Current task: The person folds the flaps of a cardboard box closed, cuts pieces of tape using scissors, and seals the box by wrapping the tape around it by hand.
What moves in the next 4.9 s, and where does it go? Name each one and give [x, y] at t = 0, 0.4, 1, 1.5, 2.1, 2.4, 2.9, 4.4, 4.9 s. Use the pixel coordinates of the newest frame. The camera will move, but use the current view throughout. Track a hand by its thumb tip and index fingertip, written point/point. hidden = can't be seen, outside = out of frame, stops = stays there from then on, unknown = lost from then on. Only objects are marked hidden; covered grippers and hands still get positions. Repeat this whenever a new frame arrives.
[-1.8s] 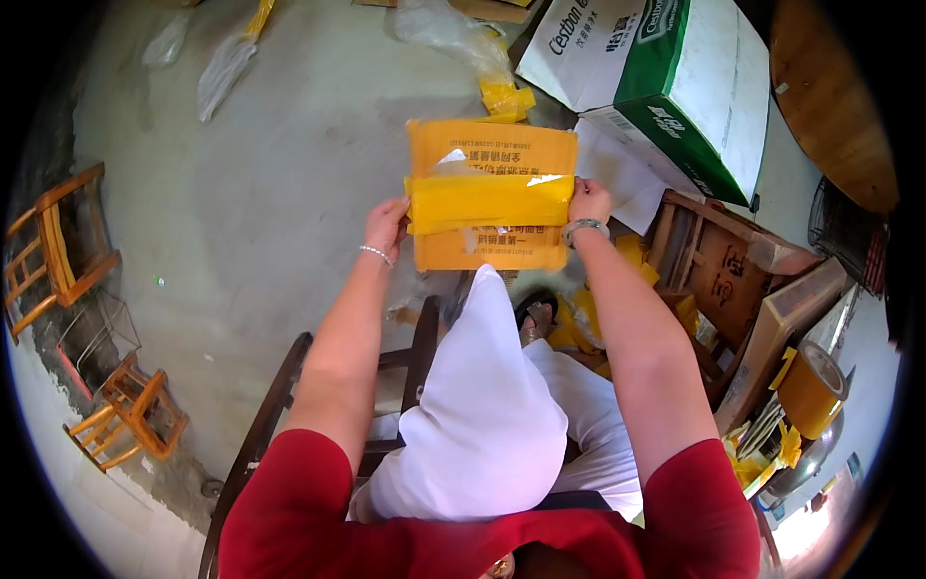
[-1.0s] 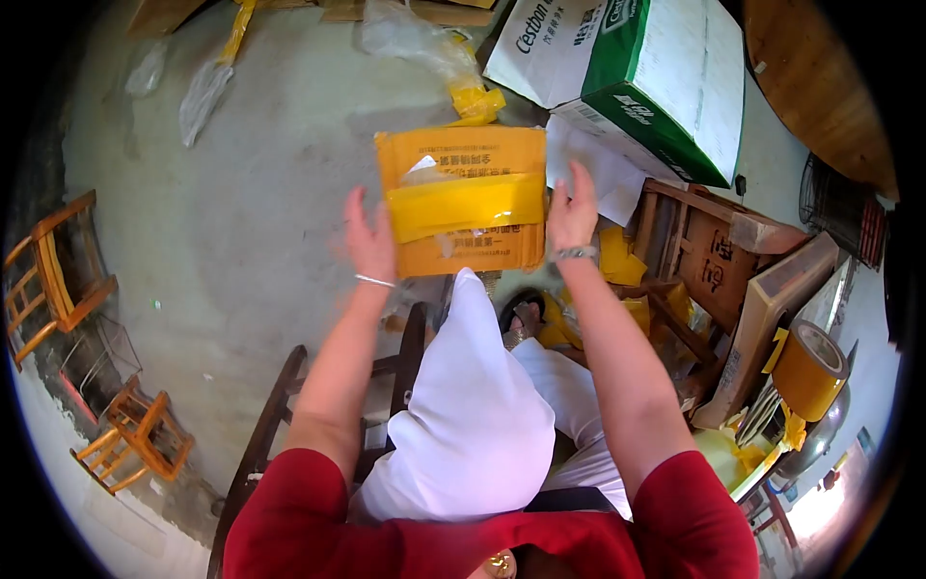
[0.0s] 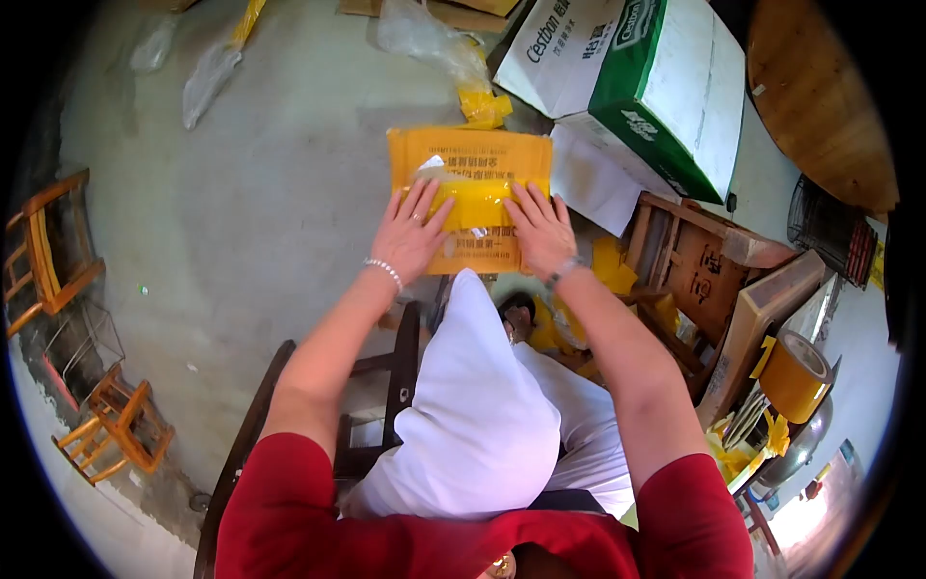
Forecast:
orange cardboard box: [470, 200] [471, 200] [474, 201] [464, 205] [439, 204] [446, 204] [441, 203] stops
flat yellow tape strip: [472, 204] [471, 206] [474, 205] [465, 212] [436, 208] stops
clear plastic scrap with yellow tape: [459, 62] [459, 62] [459, 62] [459, 62] [459, 62] [447, 67] [376, 57] [657, 263] [645, 267]
left hand: [440, 232]/[448, 198] [415, 196]/[391, 171] [451, 141]/[450, 119] [406, 190]/[405, 189] [431, 105]/[412, 82] [446, 111]/[427, 109] [371, 82]/[366, 92] [467, 232]/[473, 218] [374, 228]/[373, 211]
right hand: [520, 236]/[508, 204] [531, 202]/[543, 184] [528, 201]/[542, 182] [523, 215]/[528, 202] [492, 192]/[511, 170] [496, 191]/[509, 168] [498, 192]/[512, 167] [648, 319]/[648, 318] [623, 319]/[624, 320]

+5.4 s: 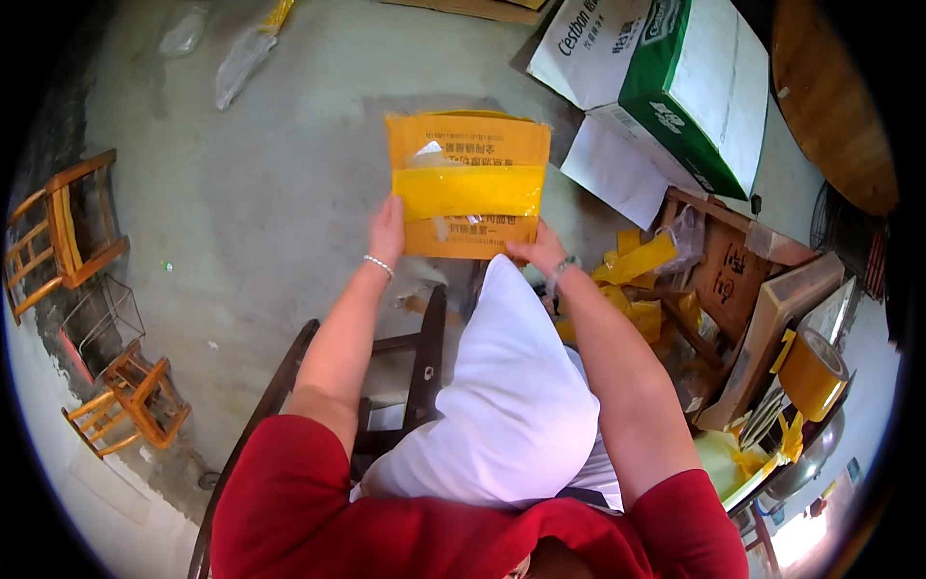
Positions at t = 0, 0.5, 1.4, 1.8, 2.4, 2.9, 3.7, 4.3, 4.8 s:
orange cardboard box: [467, 185] [468, 180] [472, 183] [463, 182] [476, 185] [493, 184] [482, 178] stops
left hand: [396, 199]/[398, 194] [459, 228]/[465, 193] [412, 174]/[393, 146] [399, 175]/[393, 158] [480, 256]/[494, 224] [470, 251]/[474, 229] [623, 452]/[630, 426] [629, 433]/[635, 405] [634, 438]/[637, 408]
right hand: [508, 239]/[517, 211] [506, 241]/[494, 207] [550, 219]/[552, 194] [573, 316]/[574, 310] [569, 341]/[558, 318] [656, 529]/[655, 514] [741, 484]/[752, 472] [735, 486]/[737, 476] [751, 465]/[750, 459]

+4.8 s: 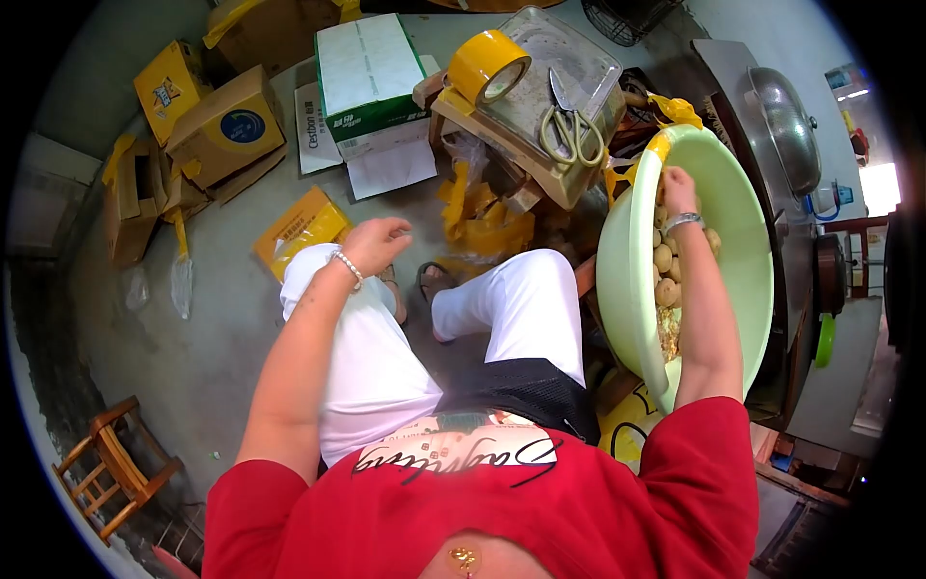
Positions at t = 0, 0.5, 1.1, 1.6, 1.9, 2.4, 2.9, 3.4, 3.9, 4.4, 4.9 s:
long wrinkled yellow tape strip: [651, 149] [656, 141] [614, 202] [609, 187] [565, 195] [517, 224] [436, 219] [458, 199] [375, 220] [435, 177] [453, 210]
left hand: [409, 240]/[406, 230] [410, 240]/[407, 231] [413, 241]/[411, 230] [409, 237]/[407, 223] [414, 245]/[418, 207] [411, 272]/[427, 256] [422, 241]/[424, 232] [434, 248]/[440, 188] [431, 225]/[415, 178] [421, 204]/[422, 198] [412, 220]/[410, 218]
right hand: [668, 169]/[664, 169] [687, 111]/[685, 106] [615, 180]/[613, 180] [558, 229]/[557, 227] [489, 239]/[493, 237] [420, 272]/[415, 271] [469, 208]/[467, 184] [498, 172]/[491, 166] [595, 76]/[571, 78] [585, 29]/[543, 41] [662, 91]/[673, 57]

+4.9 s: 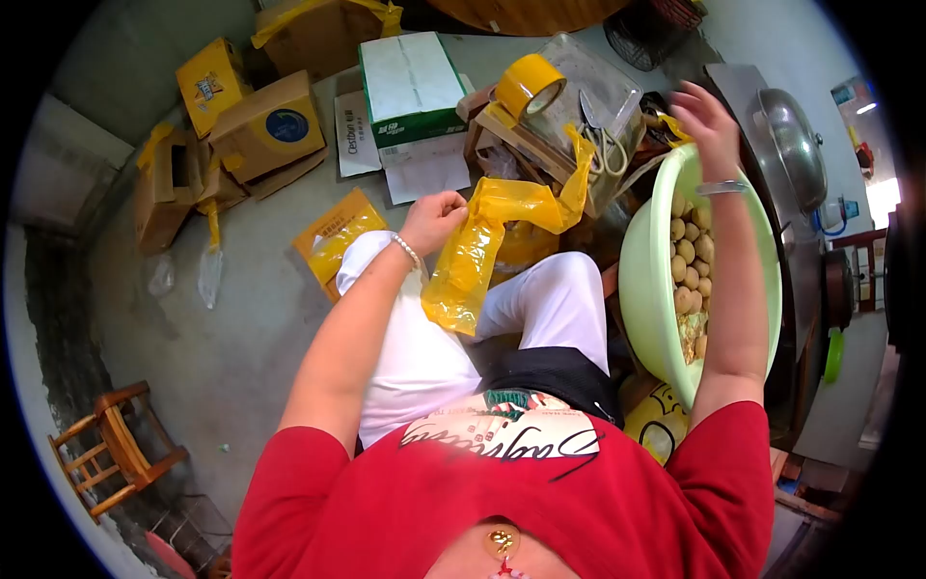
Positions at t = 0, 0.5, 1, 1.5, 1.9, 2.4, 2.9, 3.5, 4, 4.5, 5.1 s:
long wrinkled yellow tape strip: [503, 203] [524, 201] [516, 220] [555, 239] [722, 193] [720, 196] [705, 211] stops
wide crumpled yellow tape strip: [676, 129] [676, 129] [676, 129] [676, 129] [676, 129] [676, 129] [676, 129] [712, 127] [696, 118] [692, 114] [746, 123]
left hand: [463, 213]/[460, 212] [468, 206]/[458, 193] [500, 220]/[496, 205] [489, 246]/[490, 239] [612, 234]/[622, 190] [486, 251]/[482, 236] [489, 247]/[485, 236] [491, 246]/[486, 235] [485, 239]/[479, 228] [488, 240]/[483, 228] [529, 221]/[526, 212]
right hand: [675, 109]/[684, 81] [547, 192]/[544, 192] [521, 207]/[511, 204] [608, 180]/[594, 139] [737, 165]/[727, 147] [713, 235]/[713, 235] [695, 114]/[698, 99] [741, 145]/[736, 143] [715, 131]/[715, 133] [695, 113]/[704, 111] [754, 118]/[752, 117]

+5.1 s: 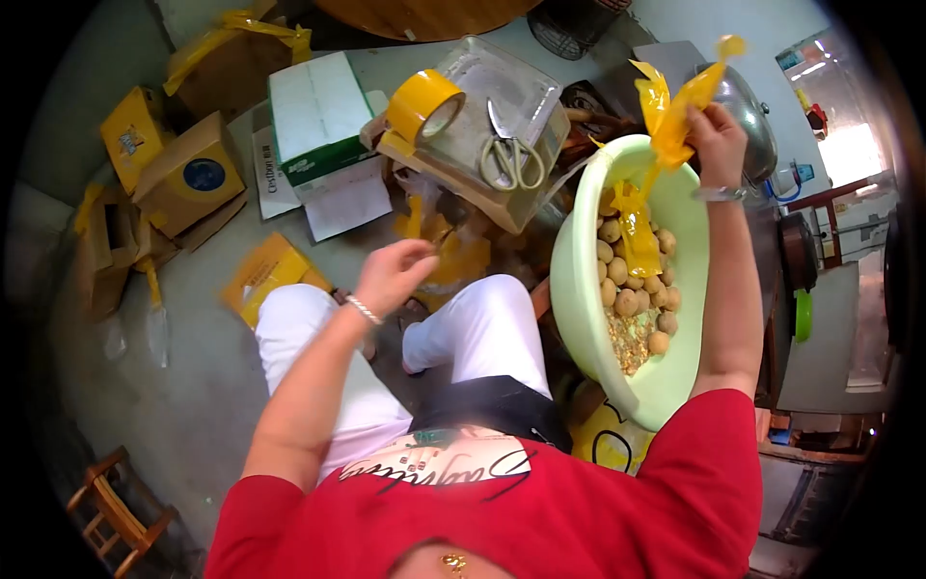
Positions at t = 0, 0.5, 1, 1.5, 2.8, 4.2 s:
wide crumpled yellow tape strip: [680, 116] [549, 185] [617, 183] [651, 154] [687, 239] [464, 264]
narrow torn yellow tape scrap: [651, 94] [482, 180] [479, 235] [464, 221] [494, 217] hidden
left hand: [432, 263]/[429, 252] [523, 260]/[513, 248] [420, 287]/[418, 285] [423, 257]/[418, 259] [593, 190]/[597, 182] [412, 237]/[406, 241]
right hand: [689, 106]/[688, 105] [555, 178]/[559, 181] [675, 143]/[676, 150] [667, 129]/[660, 126] [700, 217]/[690, 204] [467, 253]/[473, 245]

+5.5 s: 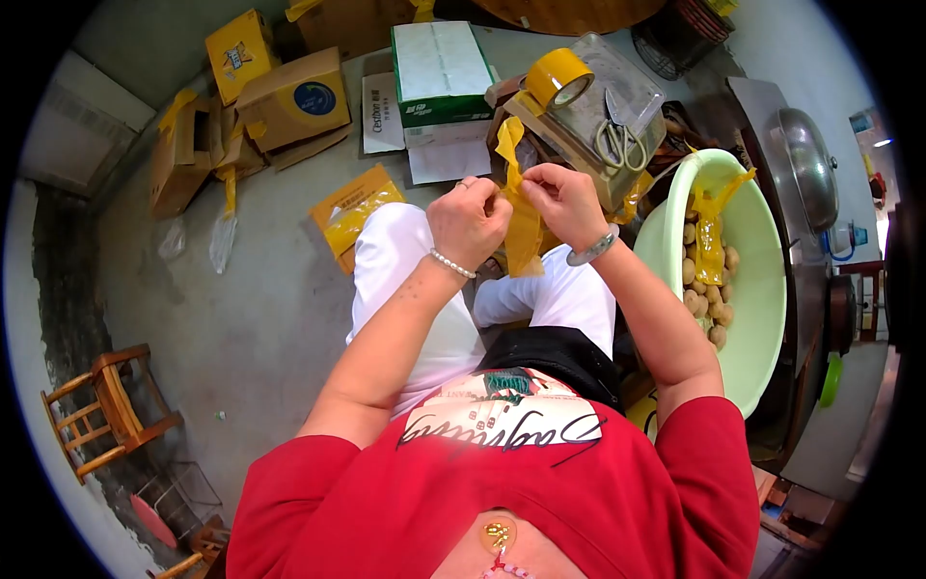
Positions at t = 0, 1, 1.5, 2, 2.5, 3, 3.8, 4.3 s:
wide crumpled yellow tape strip: [518, 203] [487, 186] [464, 197] [448, 193] [450, 165] [408, 192] [425, 191] [456, 192]
left hand: [494, 198]/[493, 199] [483, 184]/[472, 175] [434, 169]/[439, 166] [431, 170]/[438, 173] [425, 157]/[438, 148] [354, 151]/[358, 150] [338, 174]/[342, 173] [383, 163]/[385, 133]
right hand: [527, 187]/[525, 180] [508, 171]/[505, 175] [490, 172]/[484, 177] [460, 164]/[457, 156] [468, 151]/[466, 155] [475, 226]/[470, 219] [501, 175]/[504, 182] [493, 175]/[502, 177]

